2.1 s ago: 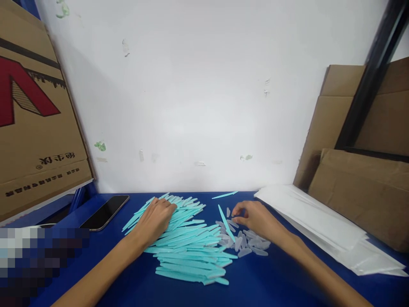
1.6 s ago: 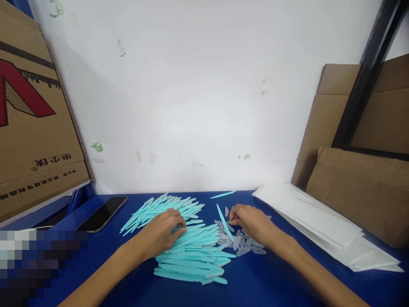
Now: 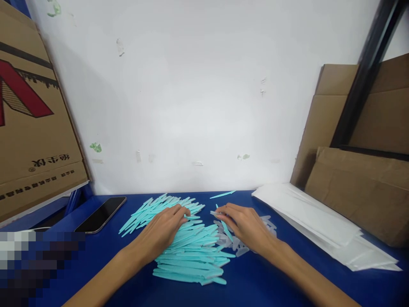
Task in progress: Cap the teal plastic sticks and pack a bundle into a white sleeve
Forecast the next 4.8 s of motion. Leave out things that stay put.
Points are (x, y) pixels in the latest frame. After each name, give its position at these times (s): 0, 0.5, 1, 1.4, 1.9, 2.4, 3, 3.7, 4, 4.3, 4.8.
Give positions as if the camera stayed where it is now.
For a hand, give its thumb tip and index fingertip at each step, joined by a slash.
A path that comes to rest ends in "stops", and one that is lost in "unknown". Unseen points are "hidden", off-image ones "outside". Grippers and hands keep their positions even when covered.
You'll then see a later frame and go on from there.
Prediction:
teal plastic stick: (189, 217) (195, 222) (196, 225) (199, 229) (193, 215) hidden hidden hidden hidden hidden hidden
teal plastic stick: (222, 194) (222, 194) (222, 194) (222, 194) (222, 194) (222, 195) (207, 198) (190, 199) (185, 198) (175, 200) (173, 201)
clear plastic cap: (214, 213) (209, 223) (206, 226) (206, 232) (204, 215) hidden hidden hidden hidden hidden hidden
clear plastic cap: hidden hidden hidden hidden hidden hidden hidden hidden hidden (224, 204) (205, 206)
left hand: (185, 219)/(189, 218) (191, 223)/(195, 221) (195, 227)/(199, 224) (198, 233)/(208, 224) (179, 219)/(198, 212) (173, 210)/(181, 199) (186, 218)/(192, 199) (185, 213)/(187, 209) (187, 212)/(186, 215) stops
right hand: (220, 215)/(215, 215) (214, 225)/(208, 223) (213, 229)/(206, 227) (211, 234)/(207, 239) (216, 222)/(211, 216) (229, 196)/(224, 194) (208, 201)/(209, 201) (224, 208)/(227, 210) (230, 209)/(225, 209) (231, 208)/(223, 204) (213, 213)/(204, 208)

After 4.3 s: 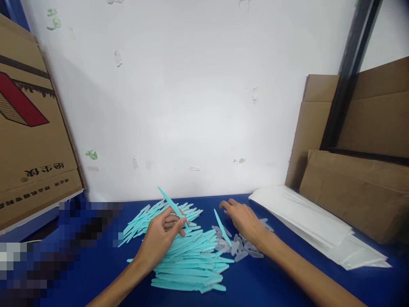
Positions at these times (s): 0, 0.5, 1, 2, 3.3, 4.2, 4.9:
teal plastic stick: (174, 206) (171, 208) (173, 212) (175, 216) (177, 219) (177, 222) (179, 218)
clear plastic cap: (222, 209) (203, 212) (195, 224) (195, 228) stops
left hand: (186, 218)/(183, 221) (186, 216)/(182, 221) (189, 218)/(177, 225) (192, 222)/(183, 225) (191, 220)/(191, 228) (194, 222)/(194, 251) (194, 220)/(194, 239)
right hand: (229, 212)/(222, 209) (211, 219)/(202, 214) (208, 232)/(194, 225) (203, 238)/(195, 230) (204, 230)/(208, 239) (205, 238)/(213, 248) (202, 238)/(208, 248)

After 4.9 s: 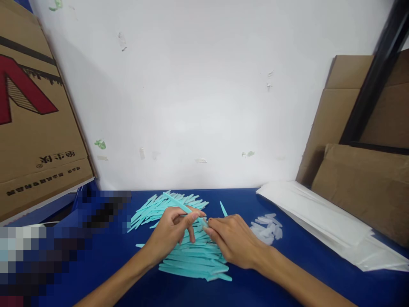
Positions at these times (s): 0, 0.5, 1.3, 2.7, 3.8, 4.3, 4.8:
teal plastic stick: (185, 209) (173, 203) hidden hidden hidden hidden hidden
clear plastic cap: hidden hidden hidden hidden (215, 214) (212, 214) (205, 224)
left hand: (201, 211)/(200, 229) (186, 203)/(183, 209) (183, 213)/(183, 212) (187, 214)/(186, 217) (192, 219)/(195, 218) (194, 219)/(198, 218) (200, 228)/(205, 227)
right hand: (208, 230)/(214, 239) (220, 209)/(225, 220) (222, 207)/(227, 209) (248, 215)/(235, 212) (218, 214)/(214, 215) (216, 216)/(210, 216) (211, 229)/(205, 227)

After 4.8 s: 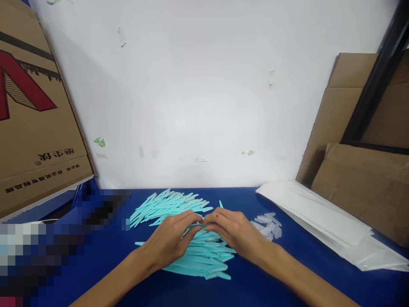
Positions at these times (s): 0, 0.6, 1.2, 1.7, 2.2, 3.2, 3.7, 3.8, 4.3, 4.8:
teal plastic stick: (195, 223) (184, 204) hidden hidden hidden hidden hidden hidden hidden hidden
teal plastic stick: hidden hidden hidden (190, 219) (192, 214) (196, 215) (183, 200) hidden hidden hidden
clear plastic cap: hidden hidden hidden (222, 218) (220, 210) (208, 213) hidden hidden hidden hidden
left hand: (199, 227)/(204, 225) (186, 210)/(194, 204) (192, 231)/(189, 229) (189, 223)/(188, 229) (187, 214)/(192, 216) (191, 217)/(199, 218) (179, 212)/(191, 202) (182, 216)/(189, 211) (183, 223)/(184, 227) (183, 212)/(184, 215)
right hand: (210, 228)/(204, 225) (216, 211)/(211, 205) (227, 214)/(232, 218) (224, 218)/(224, 219) (228, 212)/(223, 213) (218, 216)/(208, 215) (220, 207)/(214, 202) (223, 205)/(219, 204) (226, 222)/(227, 222) (229, 220)/(232, 223)

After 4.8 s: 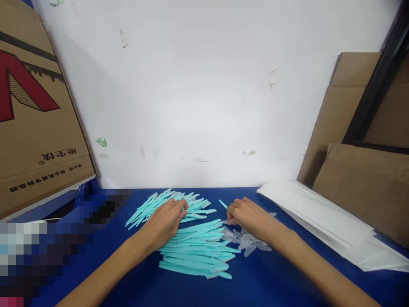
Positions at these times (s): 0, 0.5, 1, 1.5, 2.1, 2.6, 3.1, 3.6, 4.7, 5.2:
teal plastic stick: (189, 214) (194, 210) (196, 212) (197, 217) hidden hidden hidden hidden hidden hidden
teal plastic stick: hidden hidden hidden hidden hidden (194, 224) (196, 212) (199, 212) (202, 217) (182, 213)
clear plastic cap: (226, 222) (214, 207) (214, 209) (209, 217) hidden hidden hidden hidden hidden hidden
clear plastic cap: hidden hidden hidden hidden hidden (225, 225) (218, 211) (216, 210) (210, 217) hidden
left hand: (185, 211)/(185, 215) (190, 213)/(192, 211) (191, 214)/(194, 214) (193, 218)/(199, 217) (193, 225)/(194, 227) (193, 227)/(192, 229) (190, 212)/(194, 211) (192, 214)/(198, 210) (197, 221)/(205, 211) (188, 213)/(192, 211)
right hand: (230, 220)/(233, 222) (221, 208)/(219, 207) (219, 210)/(216, 209) (214, 218)/(210, 216) (229, 229)/(231, 228) (228, 224)/(229, 227) (222, 212)/(218, 211) (221, 210)/(218, 207) (212, 219)/(214, 220) (225, 225)/(226, 228)

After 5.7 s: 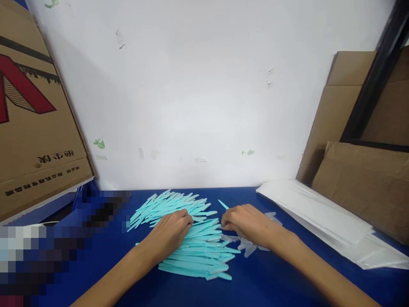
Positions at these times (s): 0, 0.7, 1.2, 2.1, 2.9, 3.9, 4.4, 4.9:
teal plastic stick: (194, 223) (196, 214) (199, 213) (182, 206) hidden hidden hidden hidden
teal plastic stick: hidden hidden hidden hidden (194, 224) (196, 220) (197, 216) (199, 216)
clear plastic cap: (224, 226) (221, 206) (219, 211) hidden hidden hidden hidden hidden
clear plastic cap: hidden hidden hidden hidden (222, 223) (221, 204) (222, 203) (217, 208)
left hand: (190, 223)/(191, 230) (187, 212)/(190, 216) (189, 214)/(192, 218) (182, 209)/(187, 205) (192, 223)/(192, 227) (190, 217)/(193, 223) (191, 214)/(194, 218) (191, 215)/(196, 217)
right hand: (227, 226)/(229, 232) (226, 207)/(224, 207) (223, 211)/(220, 212) (222, 214)/(218, 213) (226, 226)/(226, 227) (222, 202)/(222, 203) (221, 201)/(223, 202) (215, 210)/(217, 211)

